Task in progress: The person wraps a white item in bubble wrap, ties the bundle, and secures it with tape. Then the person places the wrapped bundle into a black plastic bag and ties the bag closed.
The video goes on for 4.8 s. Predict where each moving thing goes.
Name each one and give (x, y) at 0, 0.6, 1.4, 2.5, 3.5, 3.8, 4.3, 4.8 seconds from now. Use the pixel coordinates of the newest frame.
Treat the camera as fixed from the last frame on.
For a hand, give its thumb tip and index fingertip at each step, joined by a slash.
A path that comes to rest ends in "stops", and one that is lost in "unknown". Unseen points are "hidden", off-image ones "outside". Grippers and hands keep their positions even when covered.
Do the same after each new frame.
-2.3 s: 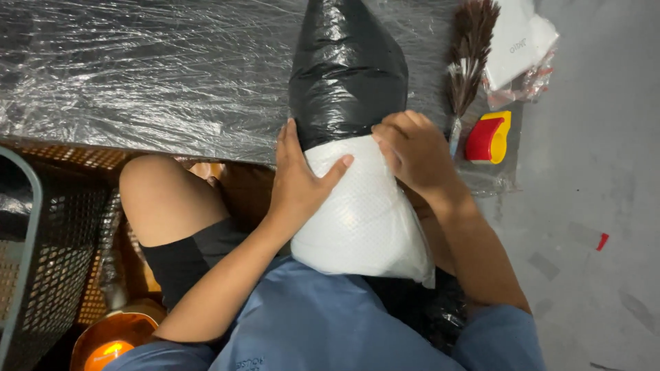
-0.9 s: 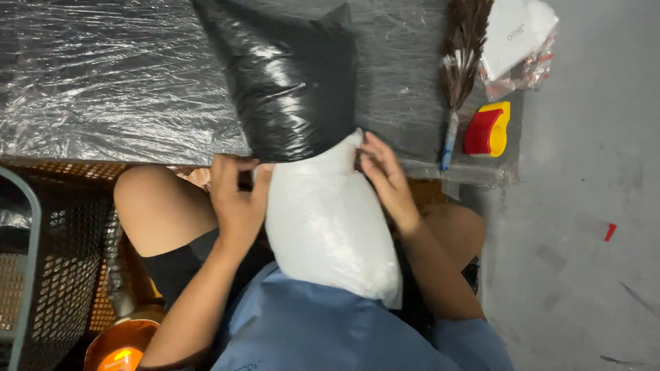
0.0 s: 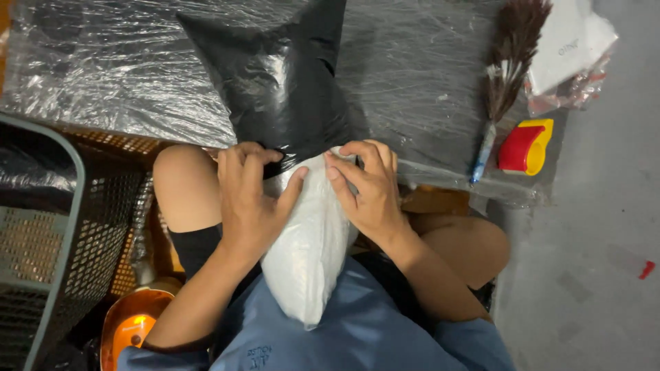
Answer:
black plastic bag: (283, 91) (266, 86) (262, 99) (246, 111) (265, 110) (270, 116) (312, 96) (308, 132)
white bubble-wrapped bundle: (307, 239) (293, 230) (295, 235) (272, 239) (277, 243) (285, 246) (307, 240) (306, 259)
left hand: (302, 170)/(278, 160) (283, 163)/(251, 146) (273, 176)/(273, 178) (263, 185)/(189, 146) (278, 185)/(205, 147) (286, 187)/(211, 146) (285, 131)/(252, 116) (287, 173)/(245, 140)
right hand: (327, 170)/(326, 159) (311, 147)/(313, 136) (321, 161)/(316, 161) (309, 182)/(324, 145) (308, 189)/(308, 185) (331, 179)/(335, 157) (357, 130)/(371, 119) (345, 181)/(362, 148)

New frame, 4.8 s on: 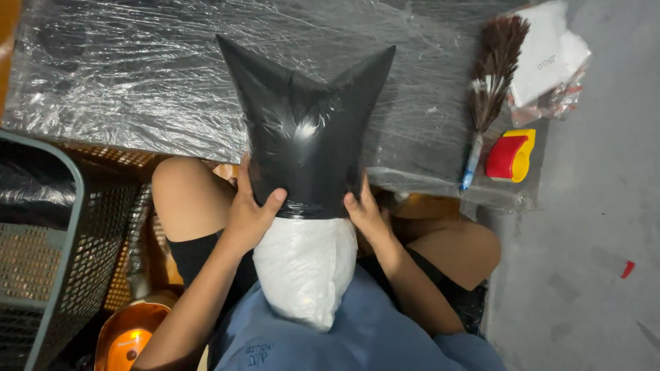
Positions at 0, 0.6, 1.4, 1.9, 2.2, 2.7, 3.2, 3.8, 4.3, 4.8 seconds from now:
black plastic bag: (306, 142) (303, 146) (348, 89) (379, 101) (381, 104) (381, 102) (387, 88) (398, 92) (400, 98) (393, 92)
white bubble-wrapped bundle: (306, 266) (306, 269) (361, 211) (380, 214) (382, 215) (384, 214) (382, 209) (388, 217) (388, 221) (383, 214)
left hand: (288, 182)/(245, 151) (295, 215)/(245, 163) (337, 208)/(290, 150) (390, 215)/(361, 167) (392, 213)/(372, 176) (391, 212)/(369, 176) (382, 154)/(376, 154) (412, 159)/(399, 160) (419, 169)/(406, 168) (419, 165)/(405, 166)
right hand: (342, 188)/(358, 156) (333, 210)/(352, 175) (413, 151)/(393, 150) (398, 183)/(412, 160) (397, 185)/(401, 172) (396, 160)/(399, 157) (407, 143)/(408, 148) (409, 155)/(420, 151) (415, 173)/(435, 157) (431, 157)/(434, 150)

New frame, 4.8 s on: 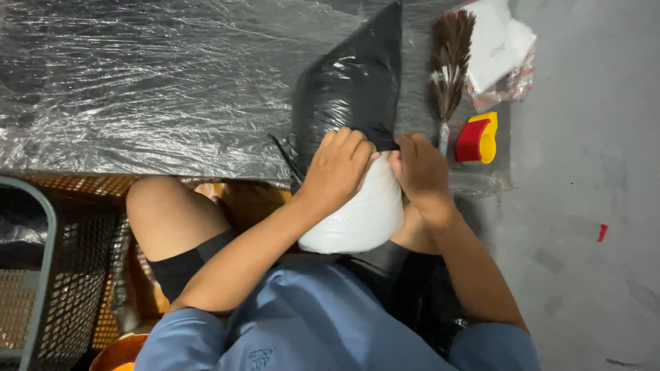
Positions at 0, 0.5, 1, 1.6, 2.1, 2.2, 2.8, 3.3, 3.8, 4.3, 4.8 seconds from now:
black plastic bag: (349, 91) (345, 110) (328, 115) (329, 137) (329, 169) (329, 172) (327, 158) (316, 74) (301, 49) stops
white bubble-wrapped bundle: (356, 208) (357, 221) (337, 223) (330, 258) (327, 279) (327, 281) (325, 268) (333, 178) (349, 127) (352, 129) (359, 133)
left hand: (378, 153)/(367, 157) (363, 181)/(359, 180) (304, 166)/(268, 147) (299, 175)/(267, 164) (309, 223)/(268, 183) (309, 227)/(268, 184) (298, 206)/(267, 179) (267, 129)/(279, 129) (301, 128)/(276, 101) (379, 155)/(373, 112) (404, 151)/(389, 114)
right hand: (397, 149)/(398, 142) (389, 174)/(384, 166) (382, 190)/(382, 182) (363, 177)/(377, 157) (358, 223)/(372, 184) (357, 227)/(370, 186) (361, 201)/(370, 183) (382, 156)/(380, 149) (324, 146)/(364, 94) (369, 128)/(367, 105) (373, 84)/(368, 73)

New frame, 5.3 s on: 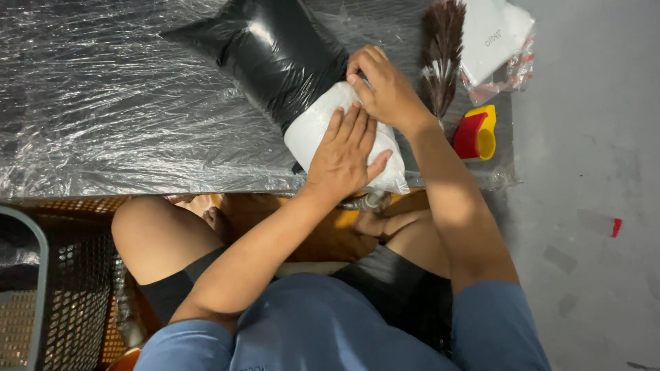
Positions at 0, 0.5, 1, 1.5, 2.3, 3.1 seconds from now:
left hand: (392, 151)/(373, 116) (393, 147)/(374, 113) (392, 148)/(375, 112) (390, 146)/(373, 113) (391, 147)/(375, 108) (325, 135)/(317, 128)
right hand: (351, 75)/(354, 78) (354, 85)/(352, 80) (355, 74)/(354, 75) (349, 75)/(342, 68) (348, 93)/(344, 93) (336, 94)/(328, 87)

